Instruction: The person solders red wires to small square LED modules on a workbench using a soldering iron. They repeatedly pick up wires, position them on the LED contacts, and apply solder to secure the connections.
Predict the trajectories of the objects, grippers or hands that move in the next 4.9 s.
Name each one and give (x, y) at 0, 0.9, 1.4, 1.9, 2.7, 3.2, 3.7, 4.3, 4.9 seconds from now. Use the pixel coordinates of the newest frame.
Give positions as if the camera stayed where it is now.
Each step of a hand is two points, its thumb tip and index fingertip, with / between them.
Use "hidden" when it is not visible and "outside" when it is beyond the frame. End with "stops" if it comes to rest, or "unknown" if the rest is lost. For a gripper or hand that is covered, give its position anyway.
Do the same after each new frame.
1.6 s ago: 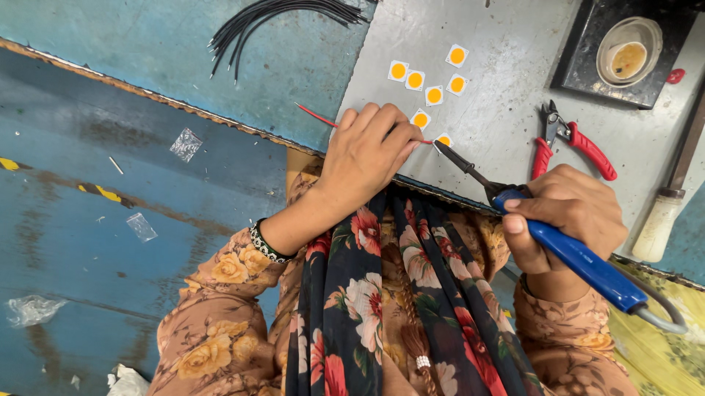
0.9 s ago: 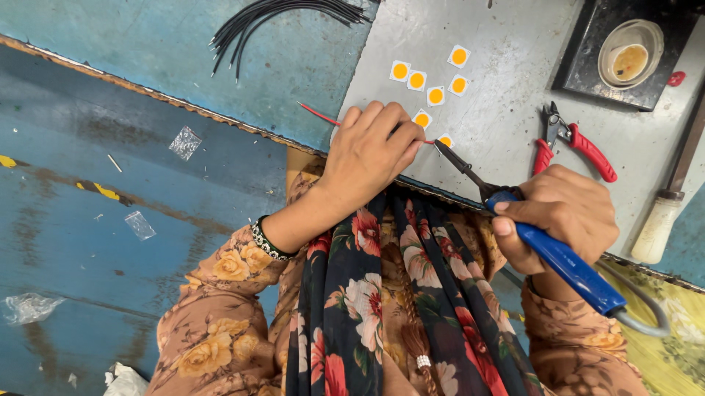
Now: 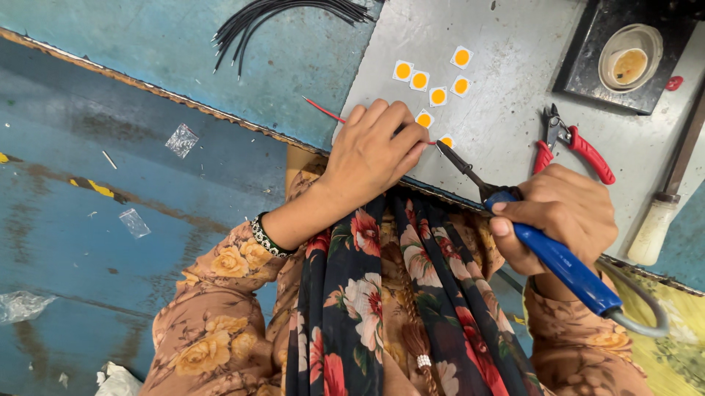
blue soldering iron: (525, 228) (518, 229) (542, 238) (566, 238) outside outside (701, 213) (691, 212) (613, 218)
red wire: hidden hidden hidden hidden hidden hidden outside (305, 113) (328, 100)
right hand: (493, 204)/(512, 207) (487, 205)/(501, 209) (512, 217)/(530, 218) (548, 224)/(565, 220) (702, 229)/(685, 220) outside/(686, 213) outside/(700, 216) (694, 245)/(693, 215) (636, 240)/(651, 213)

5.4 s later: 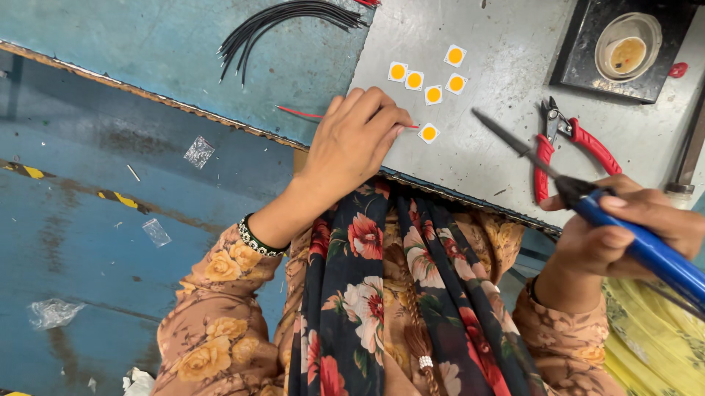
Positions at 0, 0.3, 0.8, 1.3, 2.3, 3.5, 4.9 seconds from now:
blue soldering iron: (595, 211) (556, 222) (519, 210) (519, 211) (509, 213) (500, 214) (519, 213)
right hand: (621, 231)/(634, 208) (543, 217)/(553, 199) (492, 196)/(510, 190) (490, 195)/(510, 189) (480, 195)/(497, 190) (474, 190)/(490, 192) (501, 196)/(518, 190)

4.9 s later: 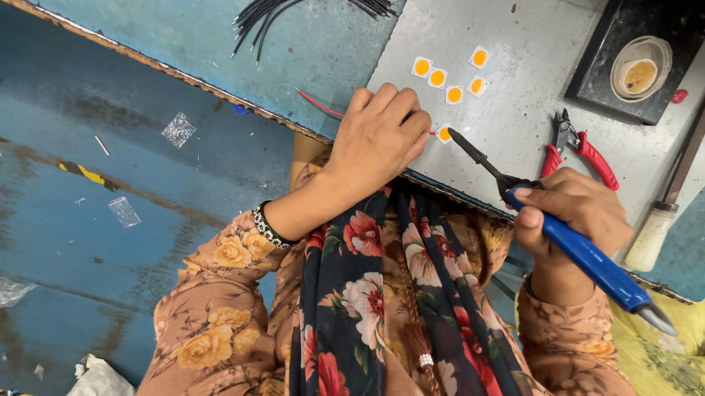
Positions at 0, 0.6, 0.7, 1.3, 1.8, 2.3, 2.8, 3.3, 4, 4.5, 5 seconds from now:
blue soldering iron: (542, 218) (568, 220) (577, 223) (605, 220) (542, 232) (519, 227) (509, 227) (540, 221) (533, 224) (521, 223) (518, 223)
red wire: (337, 114) (340, 116) (340, 116) (340, 117) (332, 129) stops
square white and yellow LED module: (445, 134) (450, 140) (456, 147) (466, 153) (446, 137) stops
left hand: (425, 135)/(420, 128) (429, 143)/(426, 135) (429, 150)/(429, 139) (434, 154)/(435, 144) (426, 142)/(421, 135) stops
right hand: (528, 200)/(540, 195) (562, 219)/(576, 201) (575, 223)/(588, 202) (615, 221)/(631, 205) (532, 214)/(539, 212) (495, 210)/(509, 204) (491, 202)/(500, 206) (526, 201)/(535, 202) (514, 200)/(525, 200) (504, 196)/(514, 201) (498, 197)/(508, 200)

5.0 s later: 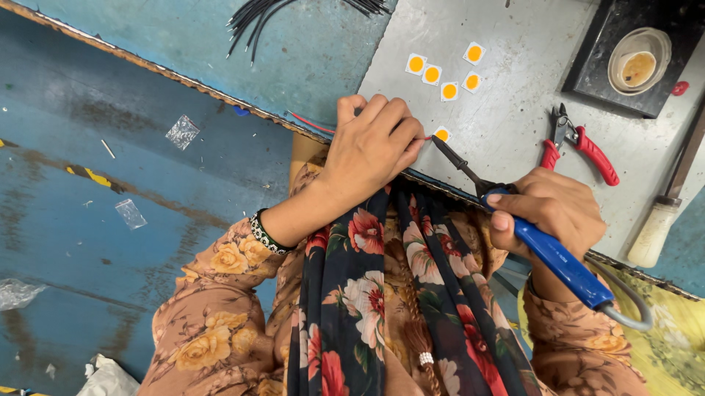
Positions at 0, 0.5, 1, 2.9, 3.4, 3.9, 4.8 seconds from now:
blue soldering iron: (515, 222) (529, 220) (516, 221) (650, 222) (657, 222) (633, 224) (633, 225)
right hand: (495, 197)/(505, 199) (507, 196)/(519, 199) (493, 195)/(504, 199) outside/(677, 229) outside/(693, 224) (693, 234)/(676, 216) (661, 228)/(653, 214)

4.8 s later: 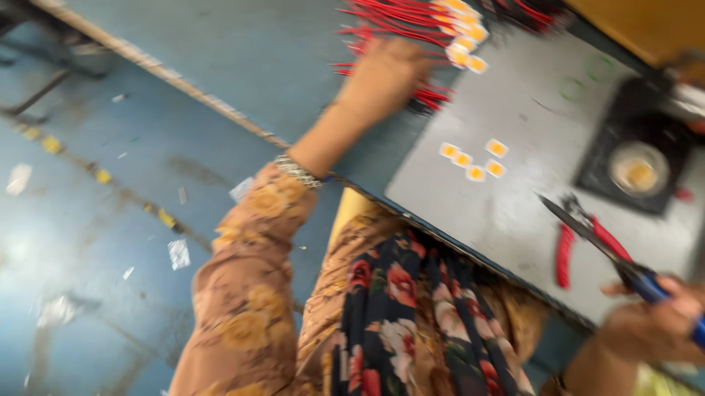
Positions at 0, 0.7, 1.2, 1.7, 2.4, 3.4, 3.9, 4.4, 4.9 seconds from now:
blue soldering iron: (650, 288) (673, 298) (684, 301) (674, 294) (671, 303) (673, 304) (656, 291) (619, 283) (592, 284)
red wire: hidden (527, 127) (497, 151) (494, 188) (491, 186) (487, 175) (473, 180) (420, 142) (422, 141)
square white and yellow LED module: (476, 173) (476, 173) (476, 173) (476, 173) (473, 195) (482, 195) (493, 198) stops
square white and yellow LED module: (496, 168) (518, 158) (515, 186) (515, 186) (515, 186) (484, 175) stops
left hand: (422, 82)/(423, 78) (515, 154)/(517, 130) (497, 174)/(505, 152) (488, 202)/(488, 183) (484, 203)/(488, 181) (487, 185)/(488, 166) (472, 181)/(477, 176) (467, 187)/(475, 183) (472, 192)/(480, 185)
right hand: (675, 291)/(669, 282) outside outside outside/(691, 297) outside/(680, 302) outside/(684, 305) (695, 305)/(680, 291) (653, 291)/(651, 284) (588, 270)/(588, 261)

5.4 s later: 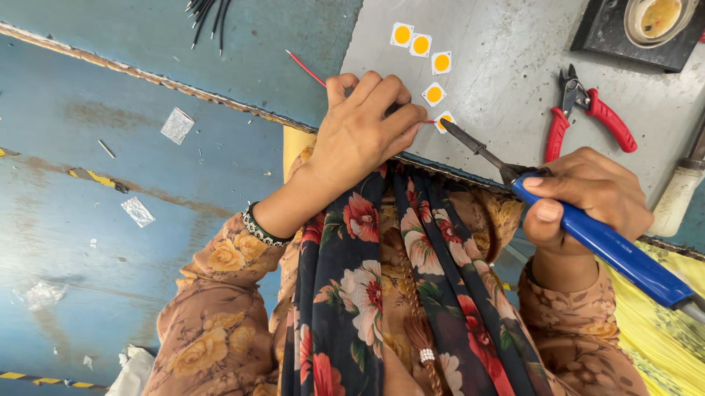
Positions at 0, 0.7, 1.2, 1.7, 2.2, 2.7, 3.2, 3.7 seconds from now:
blue soldering iron: (560, 211) (547, 211) (540, 213) (525, 214) (534, 214) (524, 214) (507, 218) (537, 209)
left hand: (415, 127)/(420, 116) (415, 127)/(415, 118) (415, 127)/(413, 120) (414, 126)/(411, 121) (415, 124)/(411, 122) (414, 120)/(409, 120) (414, 117)/(412, 116) (406, 115)/(409, 116)
right hand: (539, 201)/(547, 177) (524, 196)/(535, 179) (512, 192)/(527, 179) (496, 186)/(511, 182) (503, 192)/(523, 181) (495, 192)/(515, 185) (481, 184)/(495, 191) (521, 187)/(534, 182)

